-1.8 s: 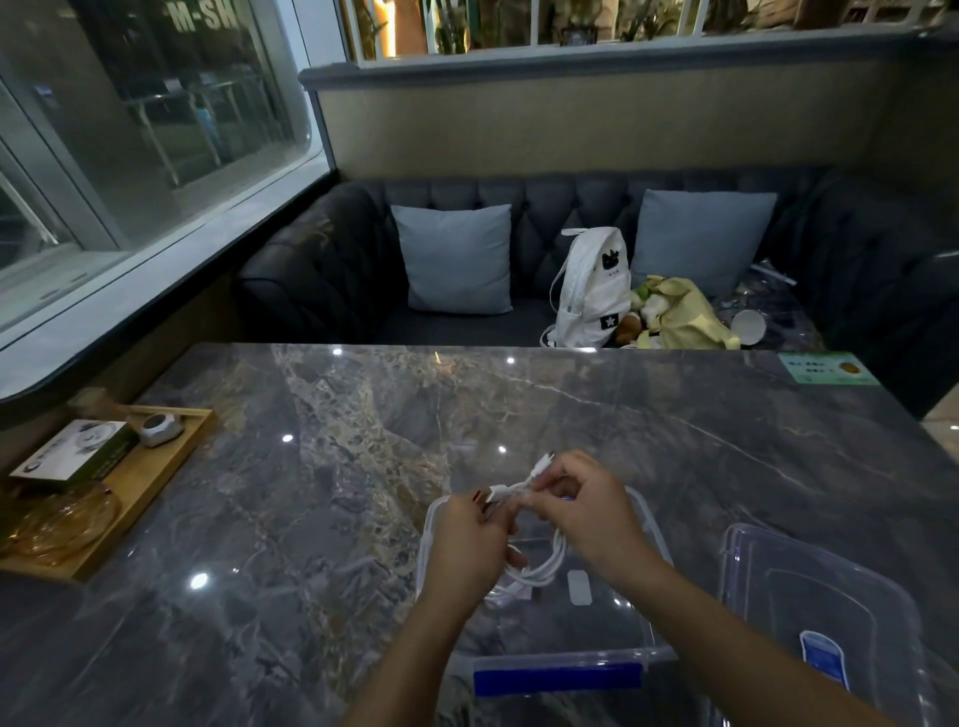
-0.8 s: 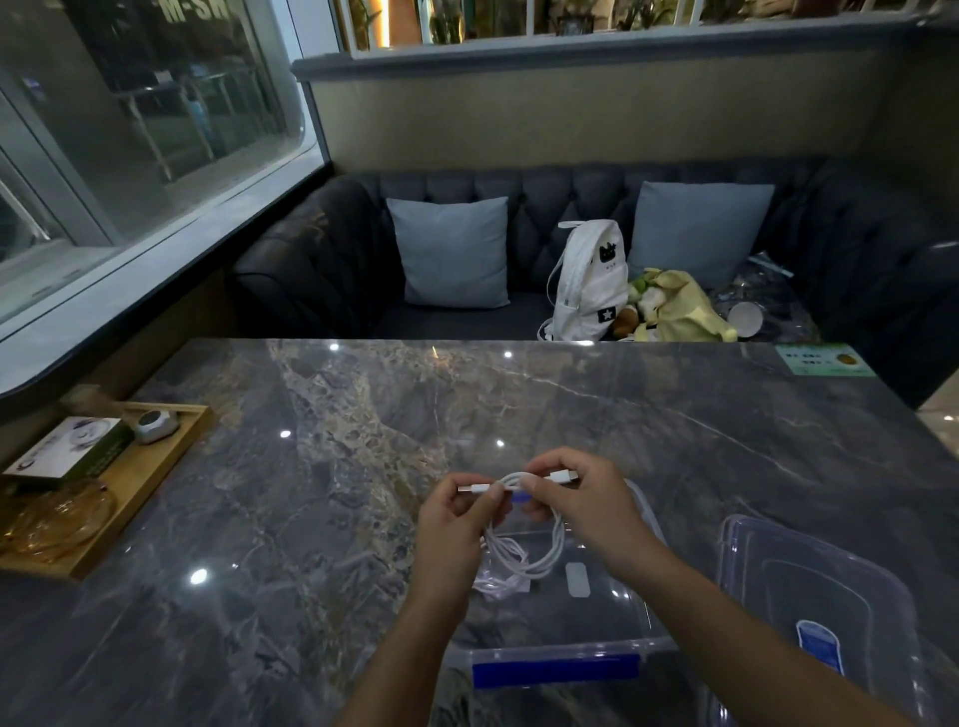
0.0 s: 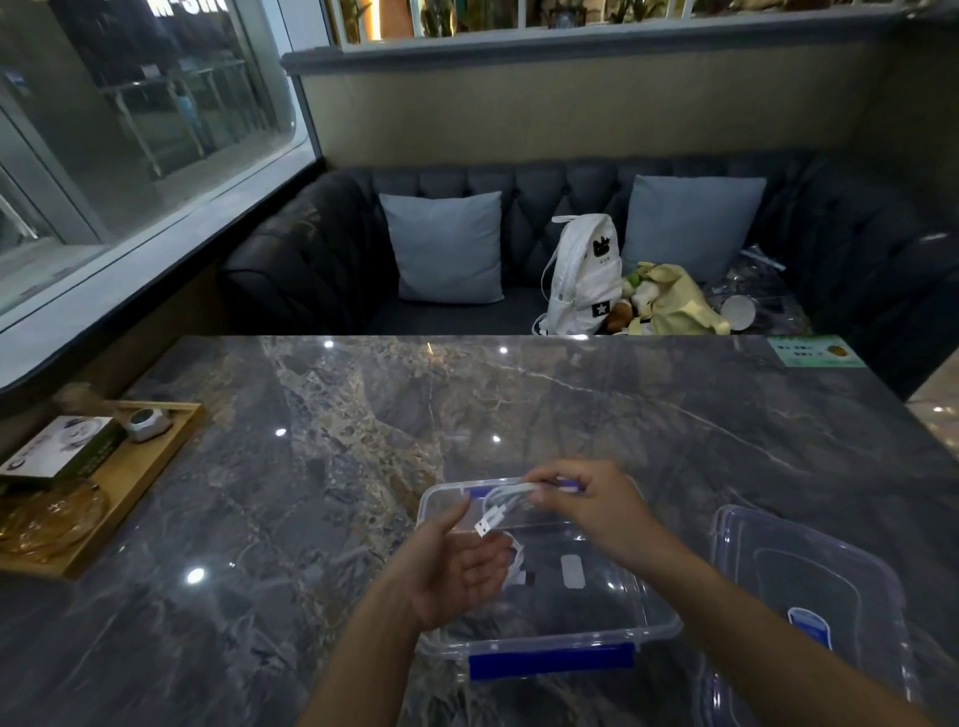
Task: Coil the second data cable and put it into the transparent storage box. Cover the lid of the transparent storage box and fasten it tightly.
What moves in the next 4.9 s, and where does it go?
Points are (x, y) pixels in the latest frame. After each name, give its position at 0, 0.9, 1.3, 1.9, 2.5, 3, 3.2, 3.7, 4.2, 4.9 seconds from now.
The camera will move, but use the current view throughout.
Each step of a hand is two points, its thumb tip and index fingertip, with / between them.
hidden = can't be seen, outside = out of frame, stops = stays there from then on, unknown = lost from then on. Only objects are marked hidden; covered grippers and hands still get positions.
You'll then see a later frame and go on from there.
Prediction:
white data cable: (509, 502) (546, 526) (567, 541) (576, 555) stops
transparent box lid with blue label: (809, 618) (809, 618) (809, 618) (809, 618) (809, 618) (809, 618) (809, 618) (831, 652) (855, 604) (633, 436)
left hand: (478, 498)/(505, 539) (520, 526)/(519, 521) (541, 531)/(543, 530) (543, 538)/(552, 543) (548, 529)/(541, 535) (734, 501)/(730, 498) (789, 566)/(755, 523) (783, 625)/(725, 566) (759, 517)/(763, 532) (567, 460)/(576, 464)
right hand: (527, 492)/(515, 484) (563, 497)/(563, 506) (589, 509)/(587, 516) (590, 532)/(588, 525) (578, 516)/(582, 510) (726, 511)/(709, 497) (822, 573)/(814, 549) (819, 623)/(846, 603) (871, 569)/(876, 549) (704, 441)/(711, 438)

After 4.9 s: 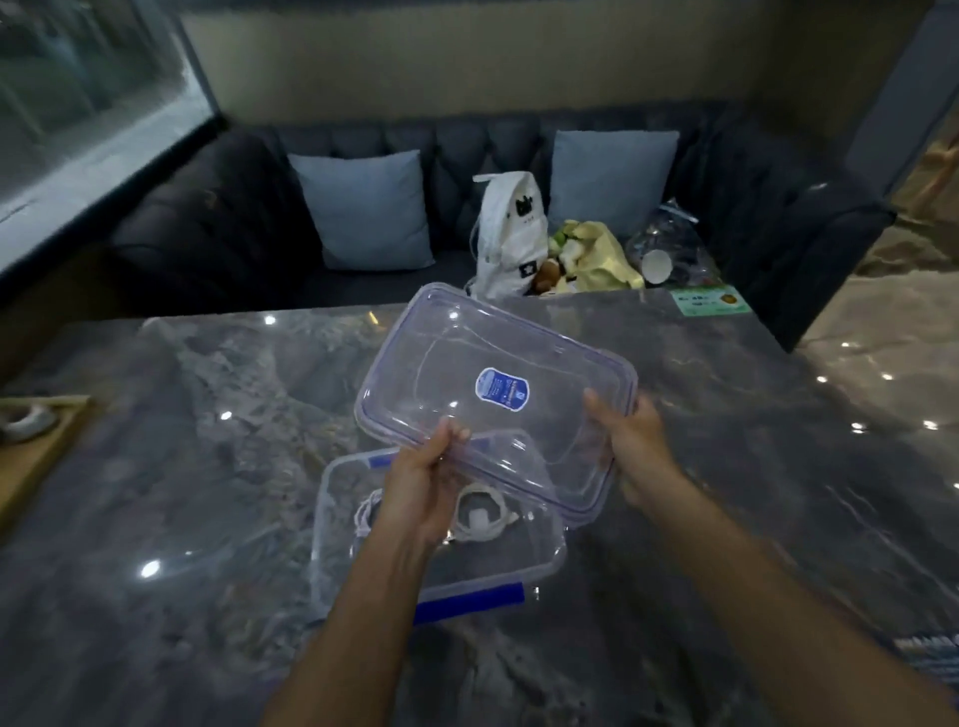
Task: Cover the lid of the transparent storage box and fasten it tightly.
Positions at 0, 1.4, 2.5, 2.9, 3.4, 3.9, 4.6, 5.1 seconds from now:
transparent box lid with blue label: (501, 396) (430, 502) (437, 508) (439, 508) (435, 506) stops
left hand: (451, 423)/(458, 426) (334, 492)/(352, 492) (353, 443)/(366, 455) (359, 454)/(360, 447) (371, 448)/(381, 441) (480, 628)/(484, 564) (466, 620)/(482, 559) (478, 566)/(481, 539)
right hand: (582, 394)/(593, 390) (508, 464)/(513, 431) (497, 422)/(498, 444) (489, 425)/(493, 440) (456, 440)/(456, 432) (439, 448)/(442, 436) stops

